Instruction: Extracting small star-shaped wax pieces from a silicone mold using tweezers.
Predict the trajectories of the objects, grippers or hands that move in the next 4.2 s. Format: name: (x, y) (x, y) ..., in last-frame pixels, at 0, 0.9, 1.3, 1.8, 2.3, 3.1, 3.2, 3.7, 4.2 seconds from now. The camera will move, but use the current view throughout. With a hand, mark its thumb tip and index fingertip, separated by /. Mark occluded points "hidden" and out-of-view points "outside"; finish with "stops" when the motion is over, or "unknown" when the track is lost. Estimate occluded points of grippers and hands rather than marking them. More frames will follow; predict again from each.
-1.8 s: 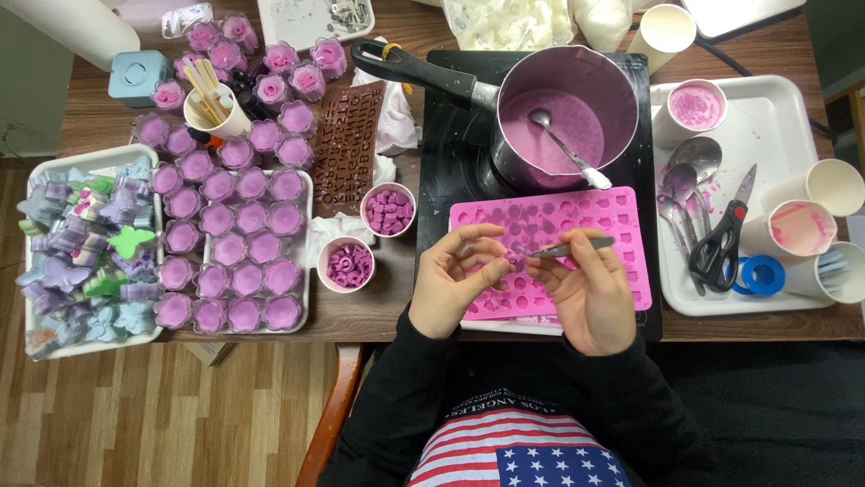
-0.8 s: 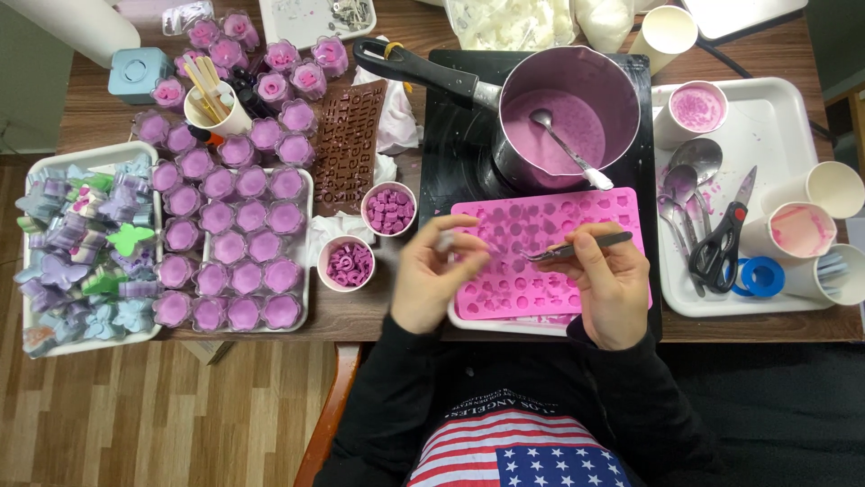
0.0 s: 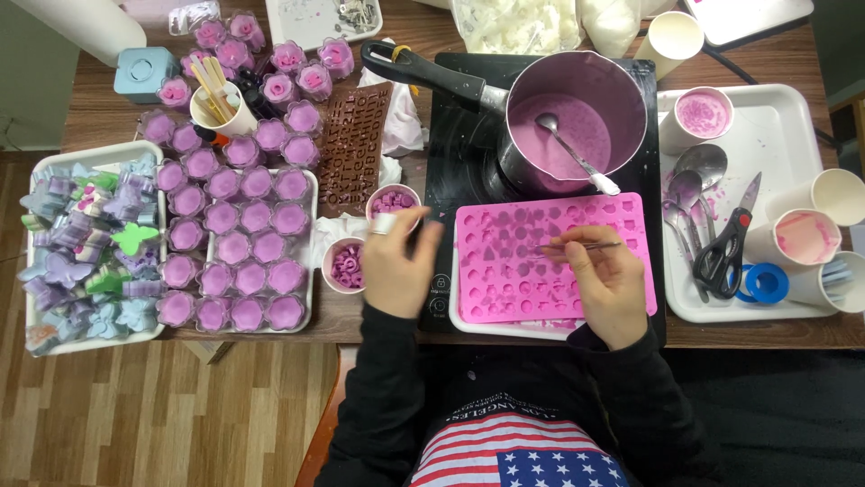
metal tweezers: (581, 246) (571, 263) (552, 281) (550, 281) (623, 256) (630, 252) (625, 259) (571, 275) (578, 273)
left hand: (438, 227)/(426, 212) (492, 254)/(471, 204) (496, 258)/(459, 213) (494, 256)/(461, 215) (512, 261)/(501, 254) (544, 273)/(543, 256) (535, 270)/(540, 251) (521, 261)/(523, 249) (523, 269)/(522, 251)
right hand: (570, 246)/(565, 235) (550, 258)/(543, 255) (515, 271)/(514, 243) (515, 268)/(513, 247) (639, 249)/(606, 235) (656, 251)/(620, 235) (633, 246)/(607, 236) (531, 269)/(537, 245) (539, 263)/(542, 241)

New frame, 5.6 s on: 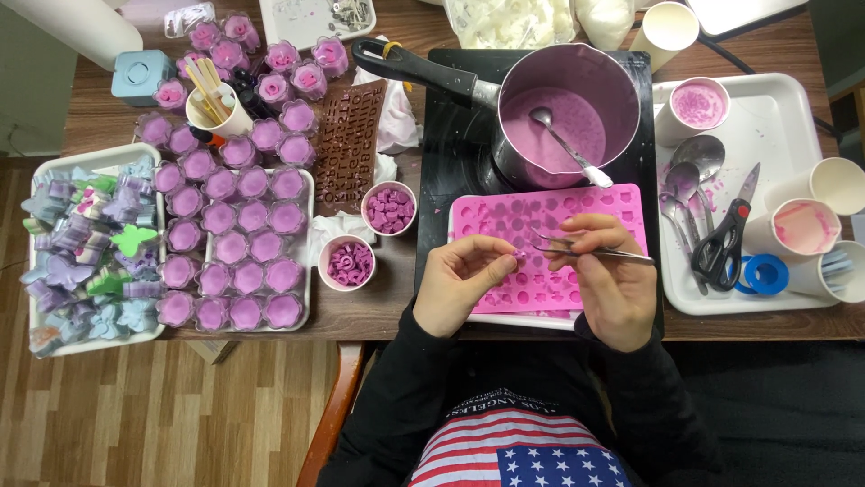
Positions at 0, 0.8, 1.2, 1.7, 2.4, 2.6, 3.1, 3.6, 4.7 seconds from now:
metal tweezers: (595, 252) (584, 248) (583, 248) (573, 246) stops
left hand: (509, 265)/(513, 251) (509, 263)/(513, 250) (509, 262)/(513, 246) (508, 260)/(515, 249) (508, 260)/(511, 239) (506, 259)/(508, 235) (506, 260)/(511, 240) (502, 258)/(513, 245) (510, 269)/(503, 245)

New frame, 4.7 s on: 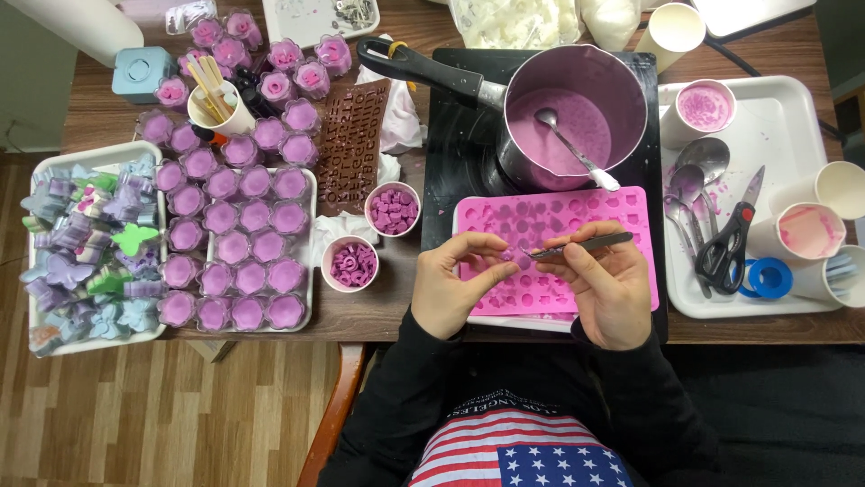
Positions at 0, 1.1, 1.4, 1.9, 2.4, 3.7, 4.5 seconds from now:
metal tweezers: (580, 246) (578, 247) (577, 247) (556, 272) hidden (594, 250) (579, 244)
small purple wax piece: hidden hidden hidden hidden (512, 235) (515, 256) (518, 259)
left hand: (513, 270)/(506, 246) (490, 233)/(472, 201) (493, 228)/(483, 220) (500, 229)/(492, 210) (503, 232)/(477, 215) (513, 266)/(512, 254) (511, 264)/(509, 256)
right hand: (574, 250)/(577, 236) (561, 254)/(567, 234) (562, 250)/(564, 233) (521, 249)/(523, 224) (521, 250)/(521, 231) (599, 239)/(566, 233) (565, 247)/(565, 234)

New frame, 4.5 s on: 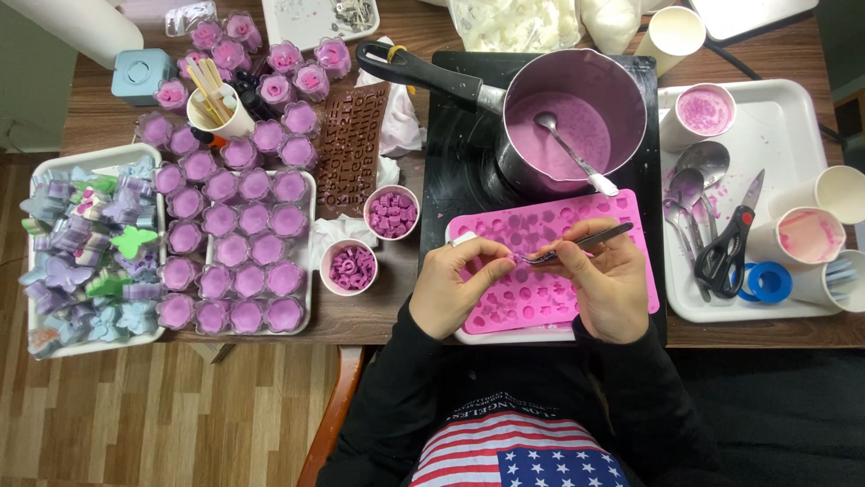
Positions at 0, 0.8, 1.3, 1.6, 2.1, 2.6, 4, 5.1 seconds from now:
left hand: (512, 265)/(509, 257) (514, 271)/(512, 260) (516, 272)/(513, 262) (515, 274)/(517, 265) (513, 270)/(515, 262) (513, 266)/(513, 260) (511, 262)/(513, 259) (521, 283)/(517, 270)

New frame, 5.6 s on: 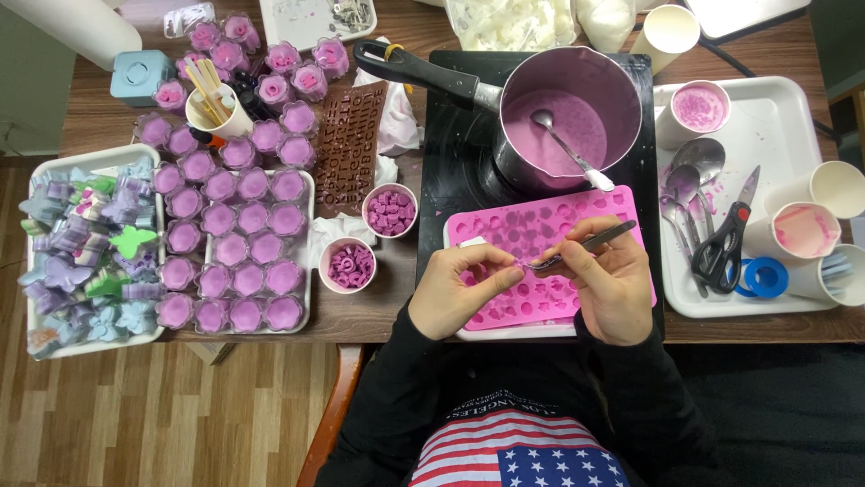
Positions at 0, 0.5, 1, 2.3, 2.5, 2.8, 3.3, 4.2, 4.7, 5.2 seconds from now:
metal tweezers: (582, 246) (580, 250) (587, 243) (590, 246) (603, 242) (593, 240) (555, 257) (550, 271) (549, 273) (561, 290)
small purple wax piece: (522, 265) (521, 272) (523, 266) (390, 207) hidden hidden hidden hidden hidden hidden
left hand: (518, 276)/(516, 268) (516, 279)/(517, 270) (516, 273)/(518, 267) (385, 214)/(382, 205) (407, 213)/(399, 199) (501, 231)/(492, 207) (511, 225)/(507, 221) (508, 227)/(483, 215) (504, 226)/(476, 213) (507, 232)/(501, 223)
right hand: (571, 248)/(573, 233) (563, 255)/(567, 239) (578, 244)/(577, 231) (576, 250)/(579, 235) (583, 244)/(589, 230) (569, 243)/(574, 226) (534, 248)/(531, 227) (519, 248)/(522, 229) (515, 248)/(521, 235) (523, 257)/(537, 249)

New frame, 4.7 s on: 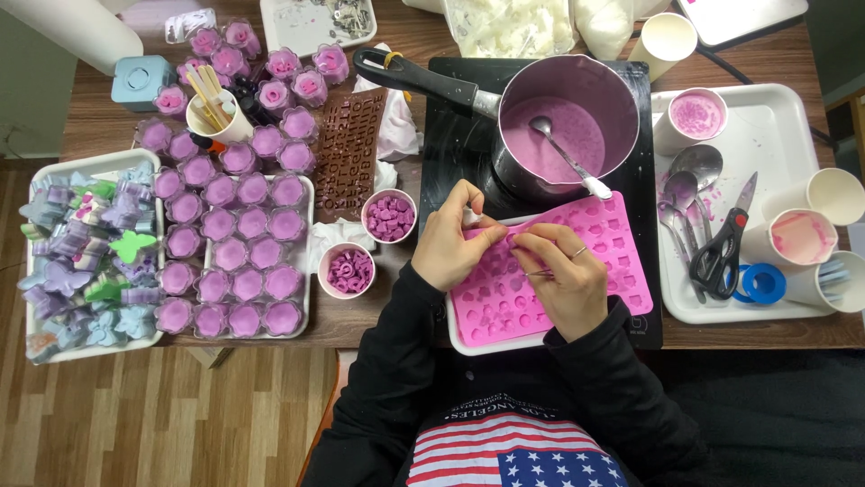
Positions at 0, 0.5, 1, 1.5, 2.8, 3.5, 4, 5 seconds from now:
metal tweezers: (546, 273) (558, 290) (566, 304) (581, 288) (542, 287) (539, 288) (550, 293) (573, 304)
small purple wax piece: (512, 235) (519, 246) (512, 256) (392, 216) hidden hidden hidden hidden
small purple wax piece: hidden hidden hidden hidden hidden (495, 247) (495, 251) (528, 259)
left hand: (502, 226)/(474, 214) (504, 233)/(498, 224) (509, 271)/(512, 242) (394, 226)/(386, 209) (489, 238)/(481, 232) (491, 239)/(481, 230) (490, 239)/(463, 215) (527, 279)/(524, 248)
right hand: (513, 248)/(519, 235) (521, 257)/(534, 249) (522, 265)/(540, 260) (535, 258)/(551, 249) (508, 265)/(508, 249) (503, 264)/(503, 244) (506, 267)/(500, 251) (533, 265)/(541, 262)

